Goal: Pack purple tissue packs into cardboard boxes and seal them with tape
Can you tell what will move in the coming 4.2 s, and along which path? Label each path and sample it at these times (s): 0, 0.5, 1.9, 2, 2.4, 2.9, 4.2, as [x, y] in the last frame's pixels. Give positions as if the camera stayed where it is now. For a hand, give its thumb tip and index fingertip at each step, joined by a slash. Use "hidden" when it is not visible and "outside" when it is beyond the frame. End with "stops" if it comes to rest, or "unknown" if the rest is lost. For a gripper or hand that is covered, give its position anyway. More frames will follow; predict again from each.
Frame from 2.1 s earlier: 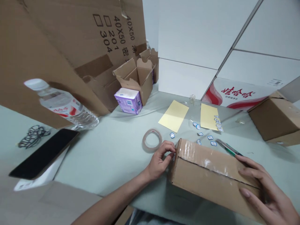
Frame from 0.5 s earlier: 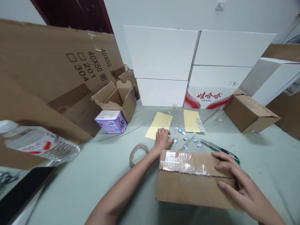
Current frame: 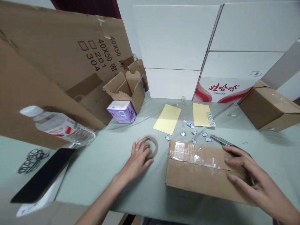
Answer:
roll of clear tape: [149, 147] [194, 142] [218, 170] [218, 174] [213, 175] [218, 176] [208, 149]
left hand: [151, 157]/[149, 157] [200, 164]/[201, 141] [217, 180]/[205, 186] [220, 186]/[207, 187] [211, 191]/[200, 191] [217, 181]/[214, 191] [200, 162]/[196, 133]
right hand: [229, 174]/[227, 164] [230, 175]/[224, 165] [237, 156]/[220, 144] [234, 157]/[219, 144] [231, 166]/[220, 161] [228, 175]/[221, 162] [236, 144]/[234, 148]

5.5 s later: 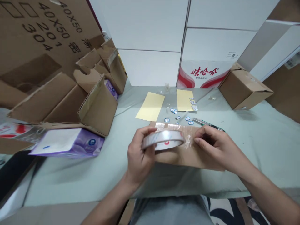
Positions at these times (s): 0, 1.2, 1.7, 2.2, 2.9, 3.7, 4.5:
brown cardboard box: [187, 152] [187, 152] [187, 152] [187, 152] [187, 152] [191, 150] [165, 155]
roll of clear tape: [163, 139] [167, 139] [161, 141] [159, 143] [122, 132] [124, 139] [124, 139]
green utility knife: [209, 125] [209, 125] [209, 124] [220, 154] [222, 121] [217, 130] [217, 130]
left hand: [156, 140]/[156, 134] [172, 139]/[175, 128] [152, 146]/[157, 141] [147, 151]/[152, 145] [115, 123]/[116, 127] [196, 183]/[200, 131] [135, 159]/[158, 114]
right hand: [197, 138]/[196, 143] [181, 138]/[184, 115] [208, 127]/[208, 124] [224, 170]/[218, 156] [220, 128]/[221, 126] [187, 119]/[188, 114] [213, 149]/[209, 156]

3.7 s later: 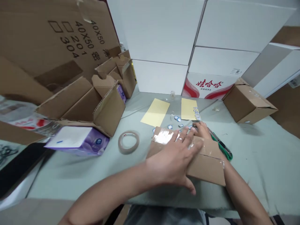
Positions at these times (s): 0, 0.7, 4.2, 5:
brown cardboard box: [192, 159] [168, 162] [241, 97] [241, 97]
brown cardboard box: [84, 106] [84, 106] [84, 106] [173, 146]
purple tissue pack: [79, 140] [79, 140] [192, 148] [186, 148]
small blue-and-white label sticker: hidden [225, 170] hidden [247, 109]
left hand: [196, 194]/[202, 141] [139, 162]/[163, 122] [109, 127]/[83, 113] [134, 161]/[142, 161]
right hand: [190, 128]/[191, 123] [214, 159]/[210, 166] [192, 155]/[189, 152] unknown

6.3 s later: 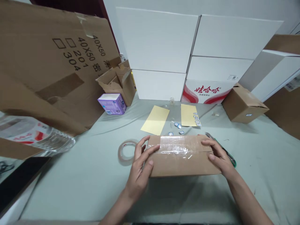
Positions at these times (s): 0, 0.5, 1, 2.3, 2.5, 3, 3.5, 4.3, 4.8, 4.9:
roll of clear tape: [128, 151] [128, 153] [143, 132] [187, 133] [185, 129] [169, 135] [173, 139] [174, 137] [173, 137] [171, 137]
brown cardboard box: [183, 156] [183, 157] [176, 162] stops
left hand: [149, 157]/[158, 146] [120, 165]/[129, 158] [147, 148]/[148, 144] [173, 153]/[176, 155] [181, 152]/[186, 143] [159, 133]/[162, 132] [163, 140]/[166, 133] [164, 136]/[169, 128] [165, 136]/[168, 128] [163, 134]/[167, 129]
right hand: [209, 153]/[202, 144] [209, 153]/[204, 144] [208, 152]/[203, 144] [202, 133]/[203, 138] [200, 137]/[200, 142] [198, 152]/[194, 155] [194, 154]/[189, 157] [191, 157]/[186, 160] [184, 188]/[175, 149] [184, 188]/[176, 150]

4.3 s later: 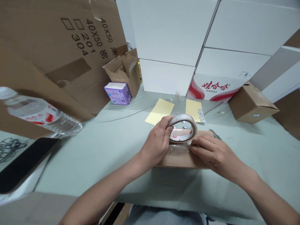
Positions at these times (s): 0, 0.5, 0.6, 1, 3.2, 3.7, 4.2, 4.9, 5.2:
roll of clear tape: [182, 129] [180, 129] [179, 128] [176, 127] [129, 146] [124, 146] [124, 146] hidden hidden
brown cardboard box: [183, 153] [183, 153] [183, 153] [183, 153] [183, 153] [177, 152] [174, 150] [167, 146] [170, 145]
left hand: [172, 126]/[176, 120] [172, 127]/[175, 120] [171, 125]/[174, 120] [170, 123]/[170, 121] [128, 137]/[131, 133] [154, 175]/[149, 130] [147, 163]/[150, 135] [134, 157]/[137, 132] [136, 158]/[139, 133]
right hand: [197, 149]/[190, 152] [188, 178]/[181, 141] [188, 177]/[181, 142] [184, 176]/[181, 142] unknown

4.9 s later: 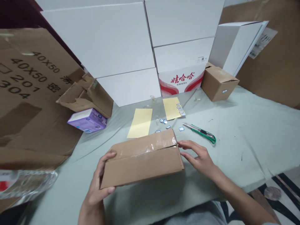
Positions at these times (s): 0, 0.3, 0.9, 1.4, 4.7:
brown cardboard box: [142, 160] [144, 159] [146, 159] [144, 159] [238, 98]
right hand: [182, 152]/[177, 145] [184, 152]/[178, 150] [186, 142]/[184, 145] [169, 127]/[169, 122] [239, 108]/[264, 97]

